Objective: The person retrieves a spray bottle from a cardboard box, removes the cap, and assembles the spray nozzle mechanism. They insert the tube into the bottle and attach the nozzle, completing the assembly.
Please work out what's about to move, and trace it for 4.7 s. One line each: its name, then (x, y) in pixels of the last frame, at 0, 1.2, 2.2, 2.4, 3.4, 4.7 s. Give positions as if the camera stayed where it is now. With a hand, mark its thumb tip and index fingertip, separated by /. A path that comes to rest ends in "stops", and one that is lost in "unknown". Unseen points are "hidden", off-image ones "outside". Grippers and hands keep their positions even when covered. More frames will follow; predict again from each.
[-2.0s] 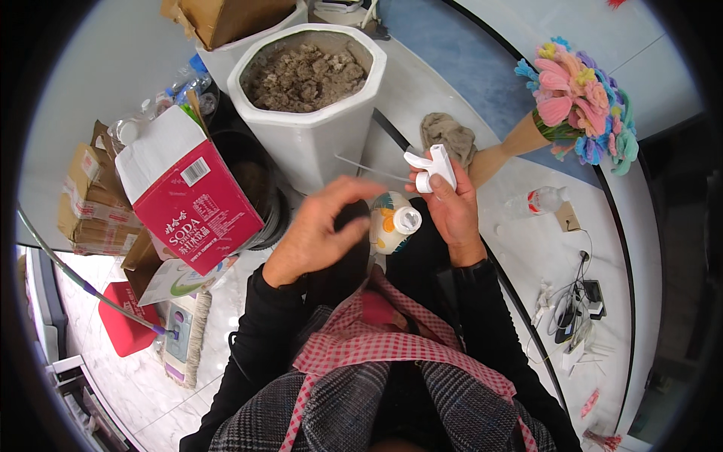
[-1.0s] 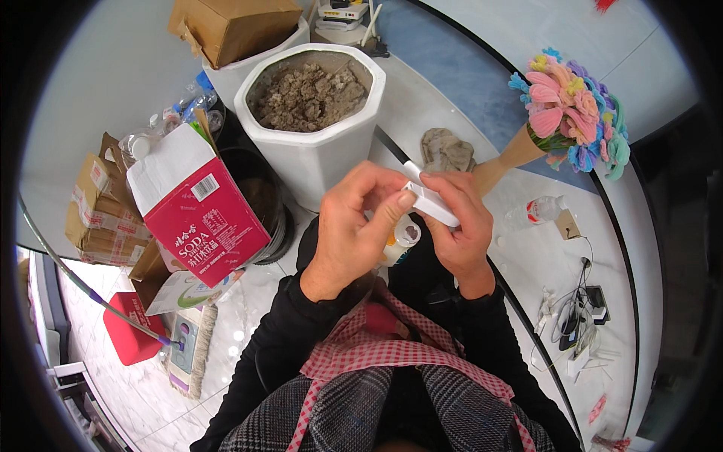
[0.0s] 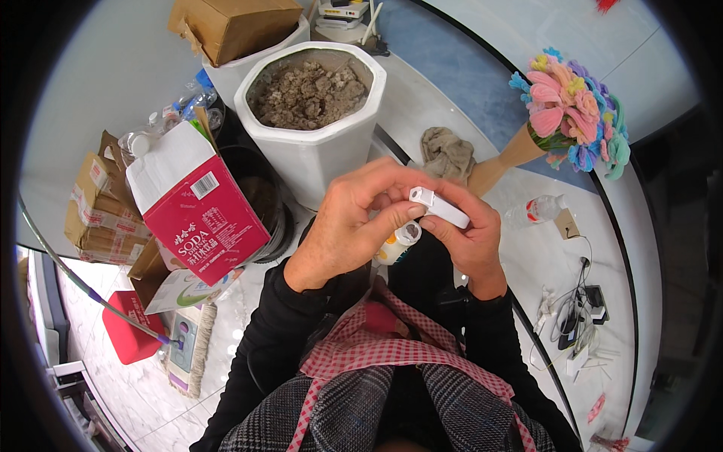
white trigger spray nozzle with tube: (441, 208) (432, 283) (423, 354) (431, 352) (418, 337) (417, 217)
left hand: (422, 205)/(426, 186) (396, 291)/(378, 267) (385, 357)/(365, 336) (377, 342)/(362, 324) (393, 372)/(390, 338) (403, 211)/(397, 248)
right hand: (422, 222)/(426, 187) (432, 281)/(416, 248) (427, 334)/(415, 313) (435, 339)/(416, 316) (425, 309)/(413, 299) (431, 226)/(388, 203)

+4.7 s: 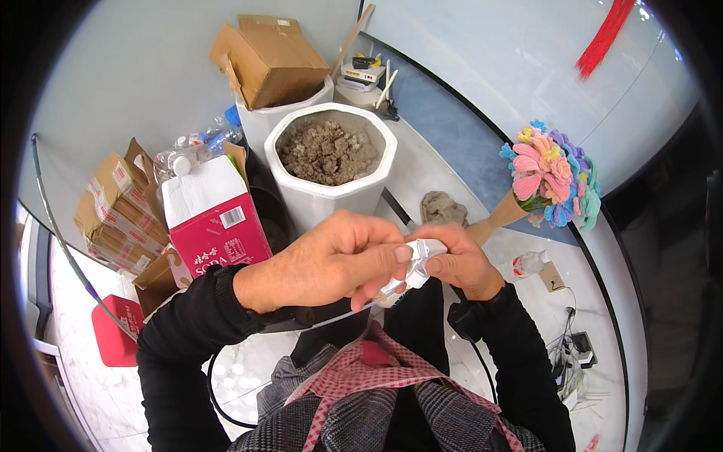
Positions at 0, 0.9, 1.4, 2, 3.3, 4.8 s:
white trigger spray nozzle with tube: (418, 260) (414, 259) (412, 239) (403, 335) (426, 353) (439, 294)
left hand: (410, 252)/(403, 280) (391, 258)/(390, 283) (400, 259)/(368, 253) (389, 356)/(367, 331) (381, 380)/(359, 370) (422, 268)/(425, 278)
right hand: (428, 268)/(395, 250) (418, 270)/(391, 253) (403, 262)/(387, 249) (394, 361)/(403, 345) (423, 375)/(413, 349) (455, 280)/(404, 274)

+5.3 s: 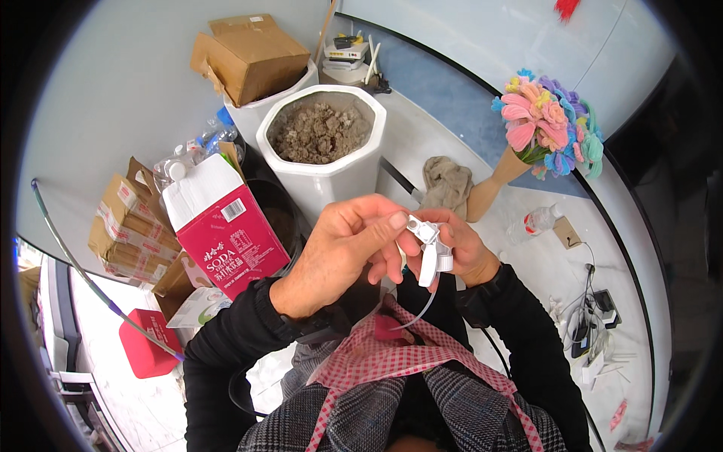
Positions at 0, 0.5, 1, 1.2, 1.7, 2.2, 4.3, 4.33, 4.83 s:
white trigger spray nozzle with tube: (432, 243) (427, 238) (426, 243) (423, 239) (423, 236) (453, 223) (504, 106) (504, 107) (412, 138)
left hand: (396, 212)/(414, 226) (387, 203)/(411, 218) (396, 206)/(412, 219) (390, 199)/(404, 212) (381, 195)/(397, 207) (399, 217)/(403, 199) (435, 238)/(432, 230) (436, 239)/(432, 230) (411, 173)/(452, 150)
right hand: (447, 225)/(398, 230) (439, 219)/(399, 226) (441, 224)/(398, 233) (433, 219)/(399, 227) (425, 227)/(402, 220) (467, 234)/(433, 205) (520, 138)/(484, 130) (523, 137)/(490, 130) (442, 207)/(429, 211)

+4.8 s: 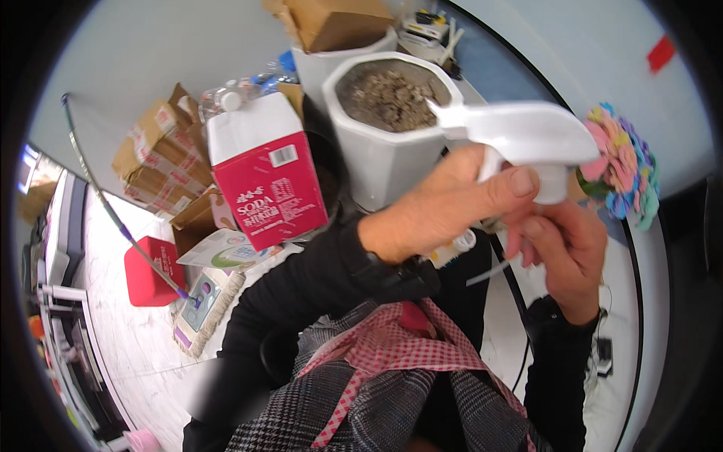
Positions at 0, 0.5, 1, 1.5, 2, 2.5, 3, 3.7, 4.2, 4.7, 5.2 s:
white trigger spray nozzle with tube: (522, 138) (370, 47) (391, 60) (405, 70) (417, 78) (393, 99) (415, 179) (429, 192) (427, 191) (426, 189) (433, 196)
left hand: (530, 175)/(549, 163) (368, 51)/(470, 54) (539, 58)/(543, 75) (498, 62)/(523, 83) (402, 75)/(453, 81) (398, 105)/(436, 93) (437, 180)/(458, 186) (455, 193)/(442, 185) (454, 192)/(440, 187) (451, 190)/(441, 190) (456, 201)/(443, 190)
right hand: (529, 217)/(515, 216) (490, 239)/(492, 238) (472, 230)/(470, 228) (473, 233)/(472, 232) (471, 234)/(472, 233) (469, 239)/(472, 238) (469, 243)/(475, 242) (466, 239)/(472, 238) stops

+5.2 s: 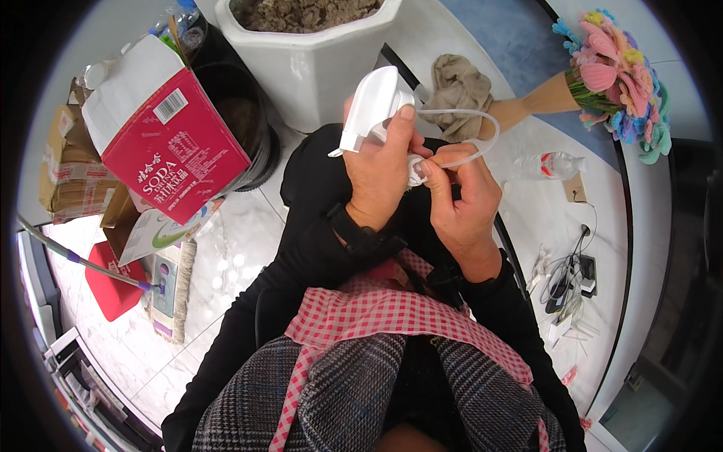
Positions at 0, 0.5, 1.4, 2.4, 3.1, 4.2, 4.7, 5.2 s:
white trigger spray nozzle with tube: (374, 106) (376, 105) (363, 98) (262, 70) (390, 114) (434, 132) (422, 149) (443, 127)
white bottle with orange fruit label: (415, 172) (418, 174) (409, 170) (400, 170) (400, 170) (400, 170) (401, 171) (413, 155)
left hand: (409, 109)/(388, 96) (415, 108)/(388, 93) (390, 95)/(395, 102) (271, 74)/(294, 31) (425, 164)/(436, 85) (400, 196)/(403, 143) (411, 195)/(418, 155) (439, 170)/(441, 139)
right hand: (425, 160)/(431, 161) (423, 162)/(429, 163) (451, 159)/(454, 160) (416, 172)/(424, 155) (443, 165)/(440, 144) (437, 160)/(452, 121) (424, 181)/(430, 140) (432, 162)/(441, 127)

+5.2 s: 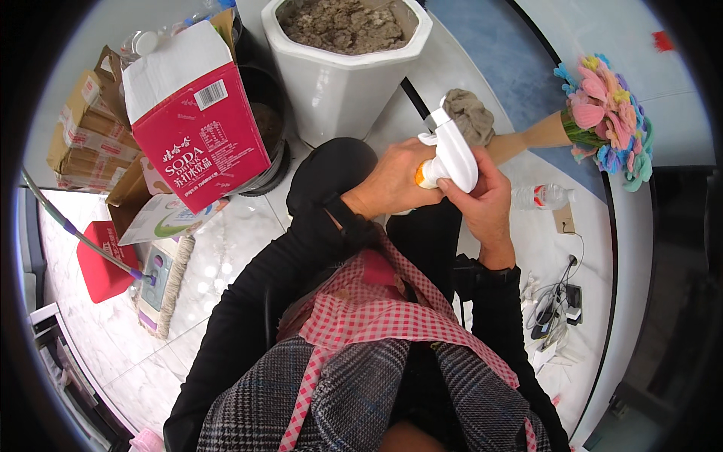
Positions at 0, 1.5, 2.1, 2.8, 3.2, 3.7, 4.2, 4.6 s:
white trigger spray nozzle with tube: (452, 154) (463, 136) (461, 134) (458, 131) (453, 127) (454, 106) (455, 107) (479, 118)
left hand: (445, 191)/(449, 164) (458, 171)/(450, 139) (438, 114)/(424, 72) (428, 86)/(435, 80) (432, 177)/(439, 119) (449, 179)/(445, 135) (445, 182)/(440, 138) (459, 181)/(454, 135)
right hand: (440, 182)/(450, 153) (451, 166)/(467, 129) (445, 165)/(463, 132) (448, 159)/(463, 125) (447, 159)/(462, 121) (462, 161)/(471, 145) (466, 122)/(465, 94) (487, 143)/(491, 119)

